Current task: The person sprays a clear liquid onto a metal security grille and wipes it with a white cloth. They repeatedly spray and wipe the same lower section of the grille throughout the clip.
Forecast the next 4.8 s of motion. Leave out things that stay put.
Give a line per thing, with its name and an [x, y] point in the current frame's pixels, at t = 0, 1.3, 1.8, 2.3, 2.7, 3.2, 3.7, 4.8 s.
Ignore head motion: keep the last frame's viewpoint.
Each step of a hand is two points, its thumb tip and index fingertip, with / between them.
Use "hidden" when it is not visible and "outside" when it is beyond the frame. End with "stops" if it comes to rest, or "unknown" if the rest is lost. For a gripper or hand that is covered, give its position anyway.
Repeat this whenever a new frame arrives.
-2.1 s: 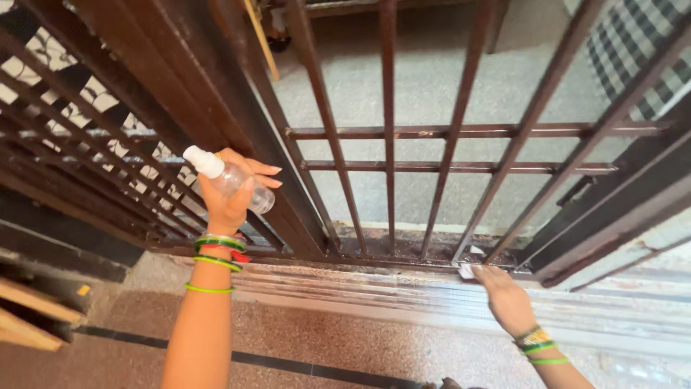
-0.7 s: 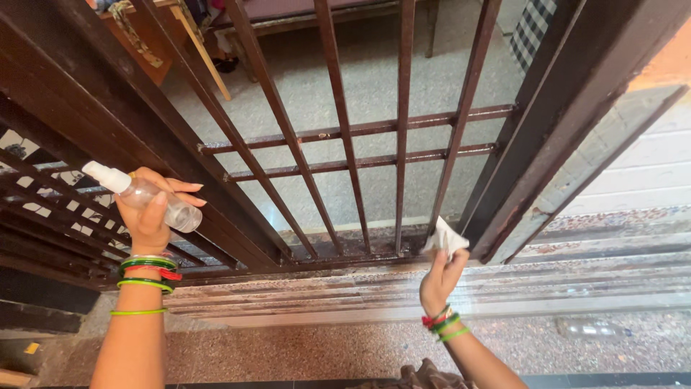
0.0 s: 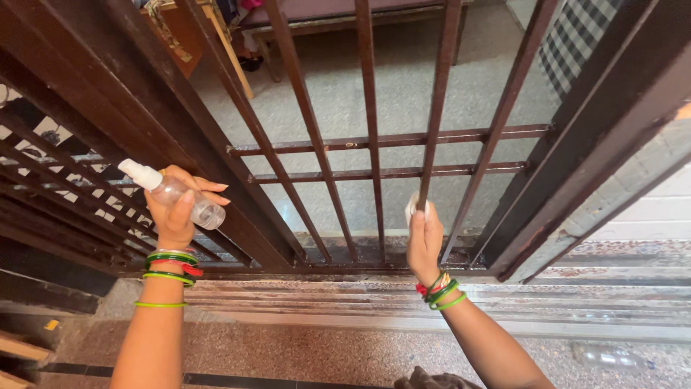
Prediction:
clear spray bottle with white nozzle: [173, 193] [174, 199] [174, 199] [187, 200] [178, 196] [183, 200] stops
white cloth: [416, 210] [375, 197] [385, 248] [379, 253] [335, 196] [357, 253] [300, 194] [455, 258]
left hand: [191, 192]/[191, 187] [193, 195]/[192, 190] [193, 197]/[194, 193] [205, 194]/[202, 191] [197, 191]/[198, 183] [204, 196]/[201, 190] [204, 197]/[206, 191] [204, 194]/[202, 185]
right hand: [420, 213]/[411, 207] [385, 195]/[368, 193] [392, 241]/[378, 239] [382, 265]/[386, 250] [340, 192]/[340, 185] [359, 255]/[361, 246] [295, 198]/[296, 195] [448, 277]/[457, 263]

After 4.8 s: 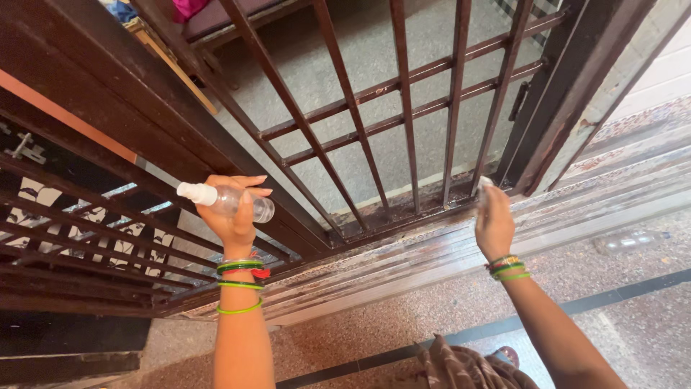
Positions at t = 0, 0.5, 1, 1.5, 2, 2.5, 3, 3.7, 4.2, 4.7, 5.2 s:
clear spray bottle with white nozzle: [227, 201] [228, 203] [229, 201] [228, 197] [228, 200] [229, 200] [226, 197] [226, 199] [213, 207] [219, 200] [224, 202]
white cloth: [484, 185] [478, 183] [488, 205] [453, 190] [454, 193] [426, 203] [425, 195] [394, 213] [397, 209] [376, 229] [381, 224]
left hand: [246, 190]/[238, 184] [246, 191]/[237, 186] [248, 188]/[240, 184] [247, 188]/[238, 184] [247, 188]/[239, 185] [248, 188]/[240, 186] [245, 185]/[238, 181] [244, 188]/[235, 184] [233, 195]/[225, 192] [236, 190]/[229, 186] [241, 193]/[236, 186]
right hand: [483, 205]/[488, 188] [491, 212]/[480, 182] [485, 226]/[483, 205] [459, 214]/[448, 186] [458, 215]/[446, 185] [432, 226]/[419, 201] [434, 220]/[423, 189] [407, 231]/[391, 205] [407, 229]/[397, 201] [391, 257]/[375, 226] [396, 251]/[382, 221]

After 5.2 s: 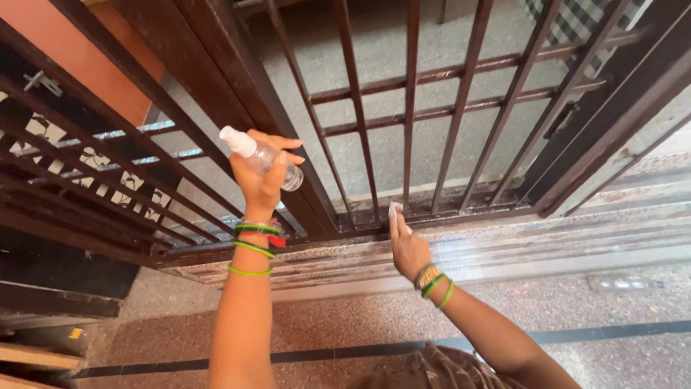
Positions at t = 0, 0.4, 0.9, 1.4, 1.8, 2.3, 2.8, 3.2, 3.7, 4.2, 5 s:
clear spray bottle with white nozzle: [262, 158] [266, 159] [271, 160] [271, 160] [273, 161] [270, 159] [270, 156] [311, 173] [471, 374] [533, 373] [364, 159]
white cloth: [396, 214] [389, 226] [370, 216] [373, 227] [391, 199] [389, 195] [389, 201] [390, 199] [387, 197] [452, 191] [424, 202]
left hand: [281, 152]/[276, 144] [287, 154]/[280, 149] [290, 154]/[284, 149] [293, 155]/[286, 150] [294, 155]/[287, 151] [291, 156]/[286, 150] [290, 151]/[284, 146] [333, 172]/[324, 165] outside/[470, 365] outside/[532, 363] [386, 160]/[362, 120]
right hand: [406, 243]/[398, 211] [386, 272]/[389, 230] [386, 253]/[374, 219] [388, 267]/[379, 234] [393, 231]/[394, 196] [394, 223]/[391, 191] [390, 231]/[390, 203] [389, 229]/[392, 200] [381, 227]/[388, 200] [447, 182]/[453, 190] [433, 205]/[430, 194]

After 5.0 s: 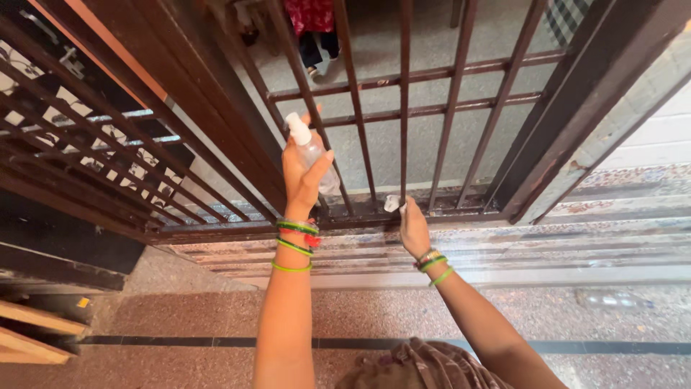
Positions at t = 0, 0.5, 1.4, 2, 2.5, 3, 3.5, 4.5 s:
white cloth: [394, 204] [436, 124] [488, 150] [453, 181] [519, 180] [521, 151] [469, 228] [451, 210]
left hand: [331, 155]/[314, 116] [329, 147]/[323, 143] [323, 152]/[306, 116] [324, 151]/[300, 114] [325, 152]/[303, 114] [327, 153]/[315, 137] [324, 152]/[301, 114] [326, 153]/[298, 115]
right hand: [403, 208]/[401, 198] [449, 131]/[443, 117] [497, 159]/[501, 147] [456, 183]/[457, 177] [517, 188]/[523, 159] [511, 151]/[507, 145] [475, 230]/[477, 216] [450, 208]/[458, 210]

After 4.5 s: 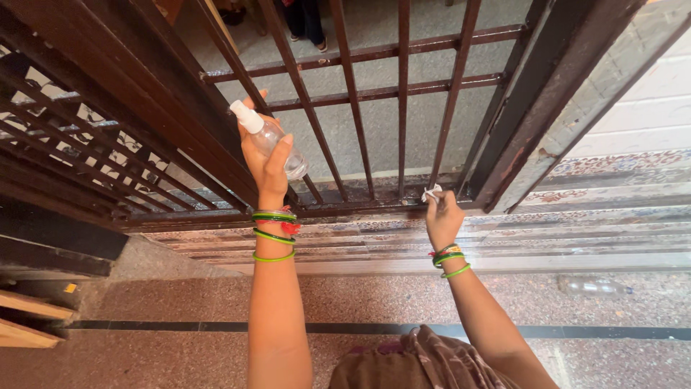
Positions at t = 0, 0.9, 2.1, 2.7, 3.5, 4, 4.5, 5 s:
clear spray bottle with white nozzle: [268, 138] [273, 143] [271, 142] [269, 144] [219, 160] [215, 160] stops
white cloth: [432, 194] [406, 162] [377, 189] [311, 109] [321, 196] [301, 161] [297, 202] [268, 157]
left hand: [291, 138]/[260, 98] [292, 144]/[283, 139] [289, 149]/[274, 93] [287, 151]/[271, 94] [233, 162]/[234, 146] [226, 153]/[228, 148] [221, 155]/[223, 150] [224, 158]/[225, 157]
right hand: [432, 193]/[439, 195] [409, 162]/[413, 163] [380, 192]/[384, 193] [318, 114]/[318, 110] [327, 197]/[329, 194] [301, 163]/[306, 165] [301, 203]/[307, 201] [269, 164]/[272, 166]

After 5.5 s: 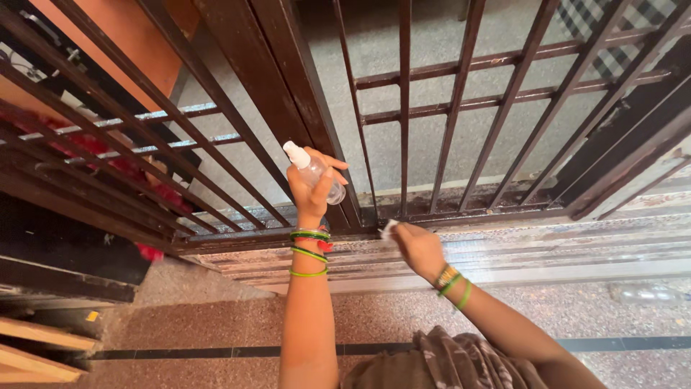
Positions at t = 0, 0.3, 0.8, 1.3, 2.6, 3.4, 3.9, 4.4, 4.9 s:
clear spray bottle with white nozzle: [314, 173] [313, 175] [314, 173] [313, 175] [389, 171] [399, 158] stops
white cloth: [389, 230] [407, 216] [411, 214] [446, 210] [459, 207] [483, 198] [487, 198] [520, 200] [522, 196]
left hand: [329, 169]/[324, 166] [329, 169]/[324, 166] [330, 170]/[326, 165] [327, 170]/[323, 165] [407, 171]/[397, 157] [418, 155]/[401, 145] stops
right hand: [395, 236]/[396, 228] [420, 231]/[412, 208] [418, 226]/[411, 207] [449, 228]/[439, 203] [463, 230]/[452, 203] [481, 219]/[478, 190] [485, 223]/[483, 190] [510, 224]/[513, 188] [515, 223]/[515, 190]

